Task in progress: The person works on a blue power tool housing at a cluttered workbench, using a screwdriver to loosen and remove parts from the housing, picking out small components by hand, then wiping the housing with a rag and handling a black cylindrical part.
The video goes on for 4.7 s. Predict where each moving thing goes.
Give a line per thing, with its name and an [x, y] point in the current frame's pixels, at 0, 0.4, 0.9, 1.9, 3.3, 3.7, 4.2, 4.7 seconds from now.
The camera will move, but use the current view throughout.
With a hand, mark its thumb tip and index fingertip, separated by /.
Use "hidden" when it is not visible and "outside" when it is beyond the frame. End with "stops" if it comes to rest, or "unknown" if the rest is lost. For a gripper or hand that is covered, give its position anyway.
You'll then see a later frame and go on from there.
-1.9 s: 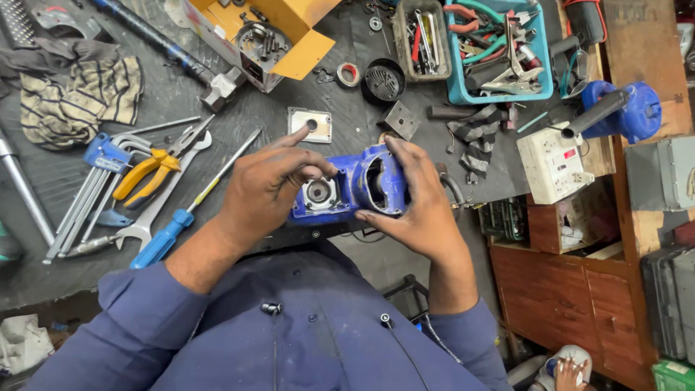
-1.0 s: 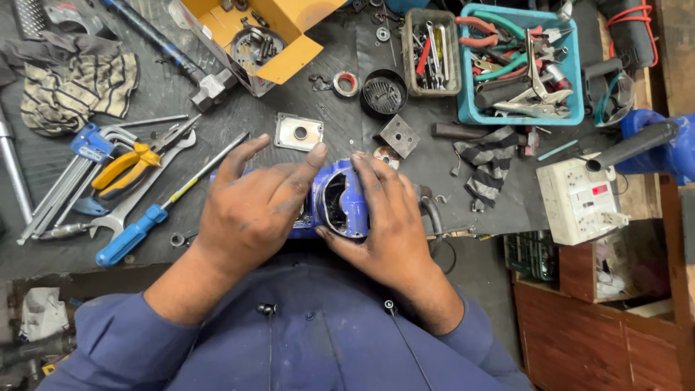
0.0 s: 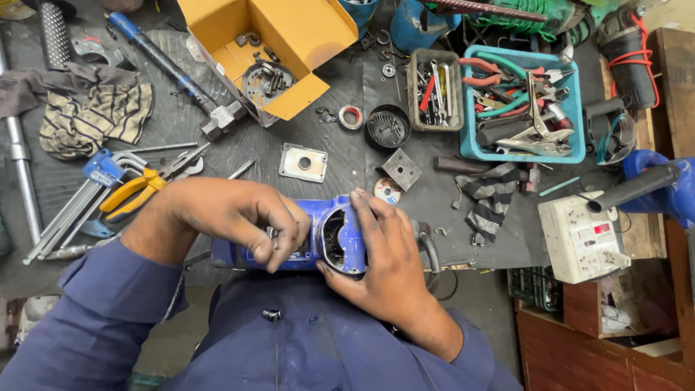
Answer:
small silver hex key: hidden [274, 231] [288, 212] hidden hidden hidden hidden hidden
left hand: [265, 269]/[263, 268] [265, 265]/[266, 266] [301, 234]/[299, 242] [291, 209]/[286, 244] [295, 232]/[294, 217] [313, 267]/[321, 210] [282, 207]/[299, 221] [288, 235]/[308, 201]
right hand: [325, 265]/[357, 194] [324, 265]/[355, 192] [327, 263]/[349, 192] [325, 270]/[348, 206] stops

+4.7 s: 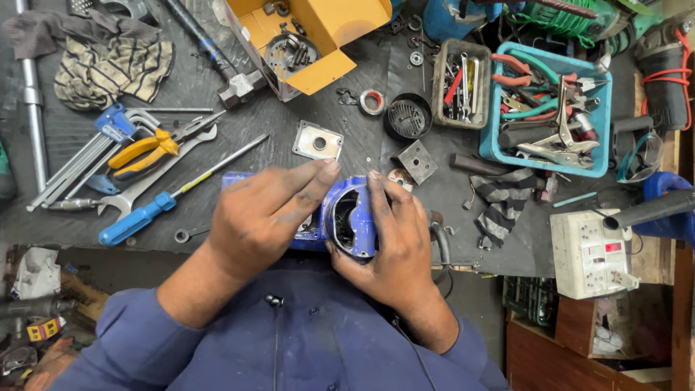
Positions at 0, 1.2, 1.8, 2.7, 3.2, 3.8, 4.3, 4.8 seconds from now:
blue power tool housing: [326, 212] [326, 215] [300, 236] [281, 247] [299, 241] [302, 221] [296, 216] [306, 198]
small silver hex key: hidden [305, 191] hidden hidden [303, 214] [302, 191] [308, 189] hidden
left hand: [306, 201]/[334, 163] [298, 202]/[317, 197] [294, 217]/[299, 203] [272, 231]/[285, 222] [297, 215]/[294, 204] [297, 211]/[296, 196] [297, 201]/[292, 189] [297, 210]/[302, 197]
right hand: [334, 245]/[374, 174] [334, 245]/[372, 171] [301, 226]/[301, 196] [293, 213]/[303, 195] [301, 236]/[284, 225] [307, 197]/[311, 176] [288, 220]/[301, 199] [275, 237]/[281, 207]

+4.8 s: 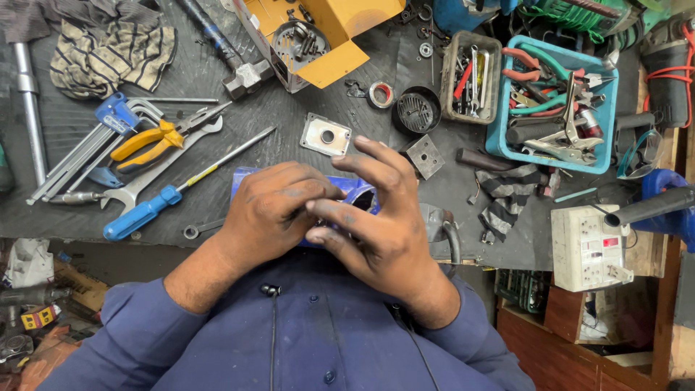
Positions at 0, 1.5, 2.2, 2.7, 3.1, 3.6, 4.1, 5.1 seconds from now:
blue power tool housing: [335, 195] [323, 225] [328, 229] [328, 231] [328, 228] [333, 205] [329, 221] [330, 224]
small silver hex key: hidden [325, 203] [323, 199] [326, 204] [333, 213] [333, 219] [332, 225] [325, 210]
left hand: [325, 206]/[331, 194] [329, 214]/[320, 201] [329, 216]/[319, 201] [325, 217]/[317, 208] [327, 216]/[323, 209] [325, 220]/[319, 211] [324, 220]/[318, 213] [332, 223]/[320, 211]
right hand: [309, 234]/[317, 206] [320, 227]/[329, 199] [332, 216]/[327, 200] [327, 223]/[335, 200] [305, 258]/[334, 230] [307, 240]/[316, 214] [315, 232]/[333, 208] [316, 245]/[333, 208]

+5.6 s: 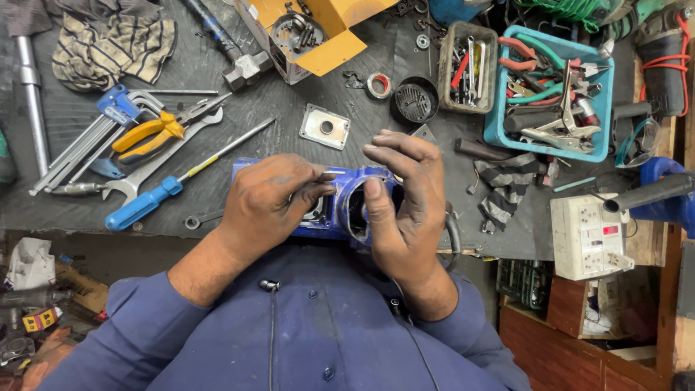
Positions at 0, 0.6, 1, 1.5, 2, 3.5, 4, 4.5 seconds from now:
small silver hex key: [291, 198] [335, 189] [315, 184] [293, 178] [289, 204] hidden [314, 201] hidden
left hand: [329, 190]/[323, 178] [323, 189]/[323, 174] [314, 195]/[330, 174] [319, 199]/[314, 184] [308, 189]/[299, 185] [261, 194]/[290, 182] [278, 201]/[299, 191] [301, 203]/[306, 181]
right hand: [368, 180]/[370, 153] [329, 198]/[336, 178] [341, 181]/[338, 162] [469, 362]/[474, 359] [327, 220]/[335, 195] [341, 232]/[379, 169] [339, 234]/[361, 159] [339, 230]/[360, 159]

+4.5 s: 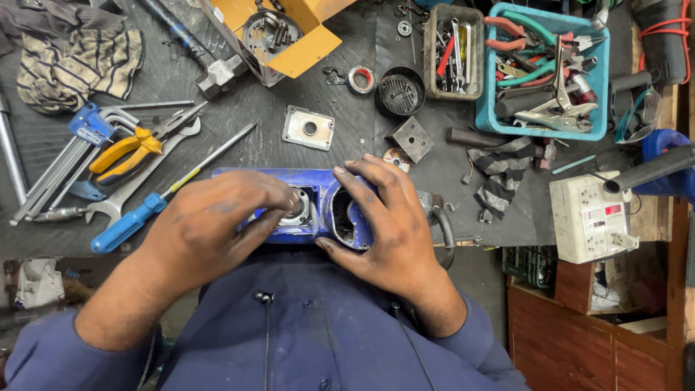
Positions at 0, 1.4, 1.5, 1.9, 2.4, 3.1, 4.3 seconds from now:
blue power tool housing: [318, 206] [318, 209] [319, 209] [317, 204] [314, 196] [315, 218] [281, 220]
left hand: [281, 221]/[281, 201] [272, 283]/[282, 262] [274, 293]/[274, 279] [292, 276]/[283, 276] [273, 207]/[288, 223] [226, 220]/[249, 234] [245, 235]/[262, 221]
right hand: [324, 242]/[338, 170] [324, 241]/[339, 171] [324, 241]/[339, 171] [327, 238]/[338, 172] [331, 227]/[337, 164] [326, 238]/[338, 176] [276, 264]/[283, 221]

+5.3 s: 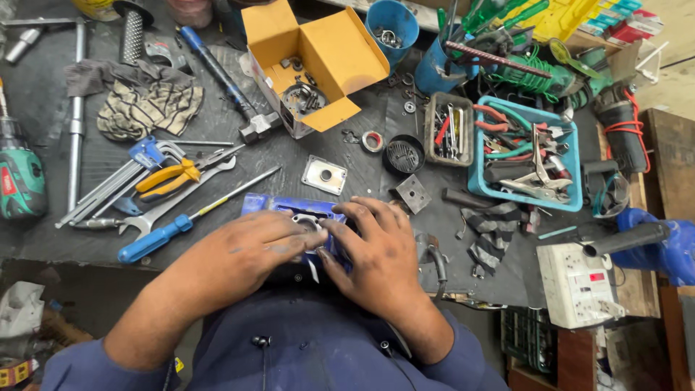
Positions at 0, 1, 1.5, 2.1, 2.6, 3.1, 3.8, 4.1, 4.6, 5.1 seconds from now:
blue power tool housing: [319, 225] [323, 212] [326, 217] [326, 227] [320, 222] [320, 224] [319, 230] [314, 231] [308, 233] [305, 231]
small silver hex key: hidden hidden hidden hidden hidden hidden [292, 222] [281, 222] [275, 232] [280, 228]
left hand: [280, 259]/[316, 235] [314, 226]/[307, 254] [303, 240]/[318, 213] [281, 214]/[287, 233] [294, 228]/[309, 204] [273, 200]/[280, 231] [282, 229]/[297, 203] [286, 236]/[290, 224] [281, 238]/[294, 226] [281, 248]/[298, 231]
right hand: [325, 255]/[328, 221] [320, 243]/[321, 200] [319, 247]/[326, 203] [314, 253]/[325, 207] [312, 249]/[321, 204] [313, 251]/[320, 204] [309, 254]/[319, 209] [310, 258]/[320, 212] [308, 257]/[316, 210] [305, 257]/[312, 210]

